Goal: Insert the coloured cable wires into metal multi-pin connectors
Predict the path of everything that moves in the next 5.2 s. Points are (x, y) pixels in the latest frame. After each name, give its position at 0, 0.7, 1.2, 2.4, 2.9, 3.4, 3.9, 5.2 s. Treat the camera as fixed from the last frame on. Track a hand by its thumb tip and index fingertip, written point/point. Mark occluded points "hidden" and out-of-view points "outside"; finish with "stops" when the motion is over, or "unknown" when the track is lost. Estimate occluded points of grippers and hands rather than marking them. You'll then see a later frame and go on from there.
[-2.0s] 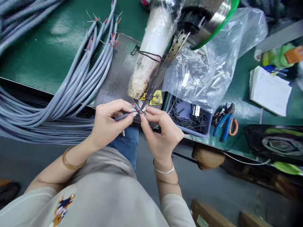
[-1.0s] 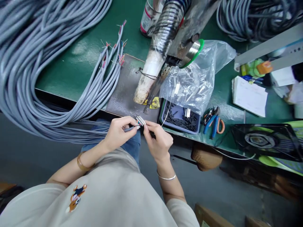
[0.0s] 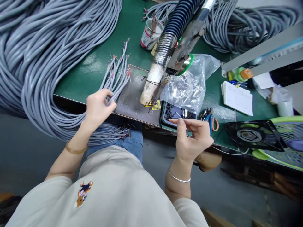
grey cable with coloured wires: (109, 98) (148, 122) (145, 125) stops
thin silver solder wire: (180, 117) (166, 117) (157, 116) (157, 115) hidden hidden hidden hidden
left hand: (113, 101)/(113, 99) (156, 125)/(152, 128) (150, 129)/(145, 129) (148, 128)/(145, 128) (149, 128)/(145, 126) (150, 125)/(143, 125) stops
right hand: (178, 120)/(180, 122) (165, 123)/(160, 122) (151, 123)/(149, 125) (151, 119)/(149, 121) (149, 123)/(149, 127) (156, 122)/(153, 124) (149, 123)/(149, 127) (149, 123)/(149, 127)

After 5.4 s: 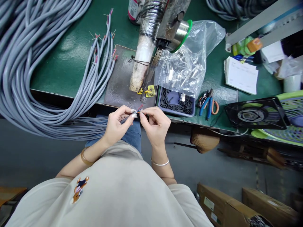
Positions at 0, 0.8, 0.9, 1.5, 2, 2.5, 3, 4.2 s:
thin silver solder wire: hidden hidden hidden hidden (157, 101) (155, 101) (158, 108) (172, 113)
left hand: (139, 115)/(134, 115) (136, 117)/(137, 117) (136, 117)/(136, 116) (138, 119)/(139, 119) (140, 118)/(143, 113) (141, 118)/(139, 119) (136, 117)/(132, 119) (141, 117)/(136, 119)
right hand: (141, 113)/(139, 114) (141, 112)/(141, 115) (142, 112)/(142, 115) (143, 113)/(144, 115) (143, 114)/(143, 117) (142, 115)/(142, 118) (150, 112)/(147, 108) (185, 113)/(178, 115)

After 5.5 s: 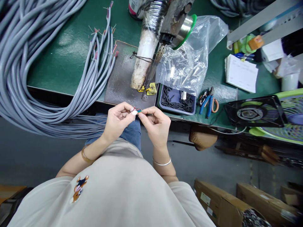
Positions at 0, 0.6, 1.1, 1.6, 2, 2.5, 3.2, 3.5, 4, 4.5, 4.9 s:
grey cable with coloured wires: (134, 112) (134, 113) (140, 150) (118, 108) (132, 110) (134, 107) (137, 101) stops
metal multi-pin connector: (184, 95) (184, 95) (184, 95) (186, 93) (181, 103) (147, 105) (146, 99) (146, 99) (147, 99) (145, 101) (145, 99)
thin silver solder wire: (156, 101) (157, 101) (178, 94) (172, 94) (167, 94) (160, 94) (163, 90) (164, 90) (165, 89) (162, 89) (162, 88)
left hand: (139, 112)/(134, 115) (140, 114)/(134, 117) (145, 149)/(148, 159) (124, 108)/(118, 108) (138, 110)/(133, 109) (141, 107)/(135, 109) (143, 101)/(137, 104) (143, 101)/(137, 104) stops
right hand: (139, 113)/(139, 115) (144, 114)/(139, 108) (174, 113)/(175, 109) (186, 97)/(186, 98) (183, 105)/(187, 110) (151, 110)/(151, 112) (150, 106)/(152, 112) (150, 106)/(152, 111) stops

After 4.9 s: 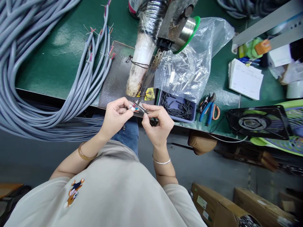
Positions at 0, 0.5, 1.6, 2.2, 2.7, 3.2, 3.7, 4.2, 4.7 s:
right hand: (144, 114)/(145, 120) (143, 115)/(143, 120) (143, 114)/(144, 119) (142, 112)/(143, 117) (140, 114)/(140, 120) (141, 112)/(140, 117) (140, 111)/(139, 114) (139, 112)/(138, 116) (156, 117)/(159, 112)

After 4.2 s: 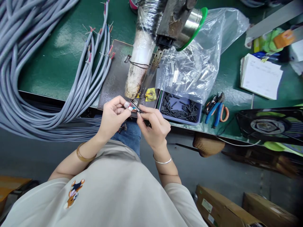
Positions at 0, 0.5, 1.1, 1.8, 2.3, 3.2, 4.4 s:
right hand: (139, 114)/(138, 119) (156, 120)/(159, 115) (143, 116)/(141, 120) (142, 116)/(143, 121) (142, 114)/(141, 118) (141, 112)/(142, 118) (141, 113)/(142, 120)

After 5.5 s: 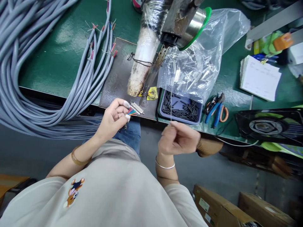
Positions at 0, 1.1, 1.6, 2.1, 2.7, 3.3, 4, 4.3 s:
grey cable with coloured wires: (127, 115) (130, 113) (131, 109) (132, 108) (131, 109) (130, 110) (132, 113) (132, 110)
thin silver solder wire: (171, 104) (155, 97) (157, 92) (158, 89) (158, 90) (158, 90) (162, 94) (161, 95)
left hand: (133, 117)/(128, 108) (133, 115)/(133, 114) (135, 110)/(132, 111) (136, 108)/(133, 110) (136, 108)/(132, 110) (135, 110)/(133, 112) (138, 114)/(133, 114) (135, 111)/(133, 112)
right hand: (166, 124)/(169, 119) (142, 116)/(140, 117) (143, 113)/(142, 116) (143, 112)/(143, 114) (141, 114)/(141, 117) (141, 113)/(139, 116) (155, 113)/(153, 113) (143, 113)/(141, 116)

